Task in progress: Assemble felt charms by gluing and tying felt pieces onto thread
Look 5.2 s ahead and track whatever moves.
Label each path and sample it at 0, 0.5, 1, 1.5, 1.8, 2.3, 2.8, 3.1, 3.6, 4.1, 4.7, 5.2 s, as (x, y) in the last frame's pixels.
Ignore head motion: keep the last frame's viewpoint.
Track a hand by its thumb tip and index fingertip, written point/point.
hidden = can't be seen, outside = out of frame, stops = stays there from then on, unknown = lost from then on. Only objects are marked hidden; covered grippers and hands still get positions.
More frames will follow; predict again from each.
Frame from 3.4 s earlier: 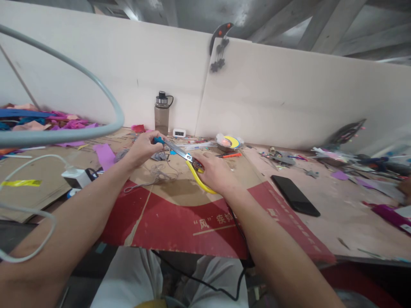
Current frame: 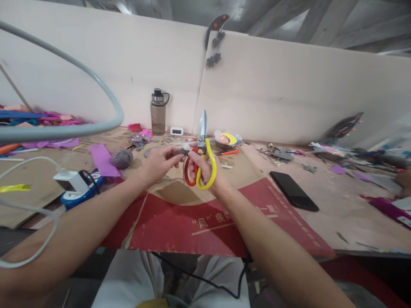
scissors with yellow and red handles: (202, 152) (196, 150) (187, 154) (189, 154) (188, 154) (188, 155) (188, 156) (188, 156) (188, 157) (200, 146) (189, 166) (193, 175)
blue and gray felt star charm on thread: (184, 151) (174, 141) (171, 138) (170, 138) (167, 138) (165, 137) (165, 138) (164, 138) (164, 138) (165, 143) (167, 139) (179, 150)
left hand: (183, 156)/(182, 159) (177, 145)/(174, 147) (174, 143)/(175, 140) (172, 145)/(173, 142) (168, 146)/(169, 144) (167, 149)/(170, 145) (165, 150)/(169, 146) (164, 150)/(167, 149) (165, 151)/(168, 149) (166, 147)/(159, 152) (170, 143)/(168, 145) (176, 152)/(183, 145)
right hand: (190, 152)/(192, 142) (188, 158)/(192, 146) (181, 166)/(187, 149) (182, 165)/(187, 152) (185, 165)/(190, 152) (184, 166)/(189, 154) (185, 167)/(188, 154) (185, 167)/(188, 154) (185, 167)/(187, 153) (192, 153)/(194, 152) (190, 171)/(193, 169) (181, 162)/(182, 149)

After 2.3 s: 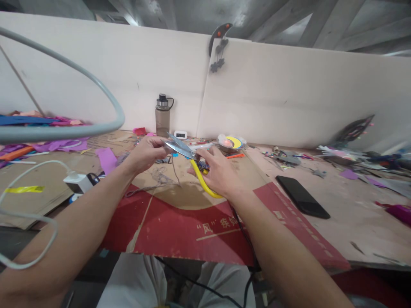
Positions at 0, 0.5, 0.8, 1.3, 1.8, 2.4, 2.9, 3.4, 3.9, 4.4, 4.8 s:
scissors with yellow and red handles: (193, 159) (194, 160) (194, 160) (194, 160) (205, 150) (194, 170) (198, 178) stops
blue and gray felt star charm on thread: (171, 141) (170, 141) (170, 142) (169, 142) (171, 146) (173, 142) (184, 154) (186, 153) (185, 157) (190, 159) (191, 159)
left hand: (172, 152)/(175, 149) (171, 153)/(175, 150) (169, 154)/(172, 152) (170, 154)/(174, 153) (172, 151)/(165, 155) (176, 147)/(173, 148) (181, 156)/(187, 148) (183, 156)/(191, 149) (187, 156)/(185, 151) (193, 161)/(192, 161) (193, 163)/(193, 162)
right hand: (189, 169)/(194, 157) (190, 170)/(193, 158) (190, 171)/(193, 157) (190, 171)/(192, 157) (197, 156)/(199, 156) (194, 174)/(198, 173) (186, 166)/(187, 152) (195, 158)/(193, 163) (195, 158)/(191, 162) (194, 162)/(192, 168) (195, 162)/(195, 169)

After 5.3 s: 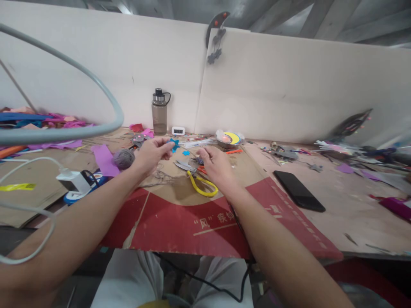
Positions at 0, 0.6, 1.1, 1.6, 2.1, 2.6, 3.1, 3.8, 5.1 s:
scissors with yellow and red handles: (195, 173) (195, 164) (172, 208) stops
blue and gray felt star charm on thread: (174, 144) (144, 129) (149, 132) (169, 145) stops
blue hot glue gun: (200, 162) (200, 162) (200, 162) (208, 164) (212, 140) (202, 145) (201, 146) hidden (202, 145)
left hand: (176, 144)/(174, 148) (145, 128)/(142, 131) (150, 132)/(146, 134) (171, 145)/(169, 146) (176, 151)/(173, 151) (175, 147)/(170, 149) stops
right hand: (199, 152)/(196, 158) (205, 175)/(199, 162) (185, 199)/(173, 189) (210, 170)/(210, 171) (208, 152)/(205, 146) (198, 154)/(197, 145) (197, 155)/(196, 144) unknown

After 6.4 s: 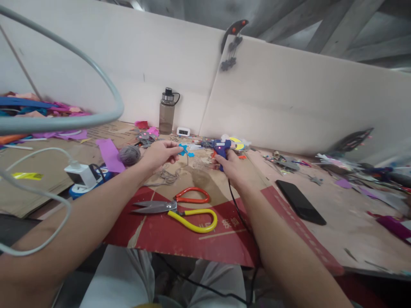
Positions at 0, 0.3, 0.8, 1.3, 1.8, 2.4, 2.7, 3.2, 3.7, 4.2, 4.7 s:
blue and gray felt star charm on thread: (183, 150) (180, 149) (179, 148) (179, 149) (180, 148) (186, 150) (186, 151) (187, 150) (190, 155) stops
blue hot glue gun: (222, 148) (215, 146) (214, 147) (213, 148) (216, 148) (216, 167) (222, 166) hidden hidden hidden hidden
left hand: (185, 150)/(181, 151) (183, 148)/(178, 151) (183, 147)/(178, 150) (181, 147)/(178, 150) (183, 148)/(179, 150) (188, 151)/(183, 152) (187, 151)/(182, 151) (188, 150)/(185, 150) (193, 154)/(191, 155) stops

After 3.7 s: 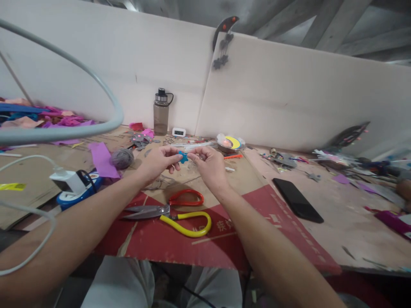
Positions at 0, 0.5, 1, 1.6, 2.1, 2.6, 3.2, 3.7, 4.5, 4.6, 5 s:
right hand: (188, 153)/(188, 154) (189, 154)/(189, 156) (187, 155)/(187, 154) (189, 157)/(187, 159) (188, 158)/(187, 161) (187, 158)/(187, 162) (186, 157)/(187, 159) (187, 157)/(190, 162) (190, 155)/(190, 162) (190, 154)/(190, 162) (184, 157)/(184, 170)

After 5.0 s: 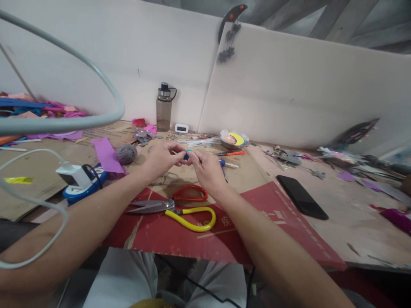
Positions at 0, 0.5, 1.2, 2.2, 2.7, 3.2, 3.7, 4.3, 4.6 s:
blue and gray felt star charm on thread: (187, 155) (162, 128) (164, 136) (184, 151) (185, 150) (182, 143) (164, 128) (168, 129) (168, 134)
blue hot glue gun: (222, 163) (222, 163) (222, 163) (222, 163) (222, 163) (222, 163) (212, 160) (214, 159) (216, 136)
left hand: (188, 153)/(187, 155) (162, 125)/(159, 127) (164, 130)/(162, 133) (180, 147)/(183, 147) (187, 146)/(185, 148) (180, 139)/(177, 141) (160, 126)/(158, 128) (165, 128)/(163, 129) (167, 130)/(164, 134)
right hand: (189, 152)/(188, 165) (187, 160)/(188, 155) (178, 161)/(184, 169) (180, 159)/(190, 148) (193, 147)/(191, 154) (179, 166)/(173, 174) (209, 143)/(208, 153) (214, 164)/(215, 165) (209, 145)/(210, 139)

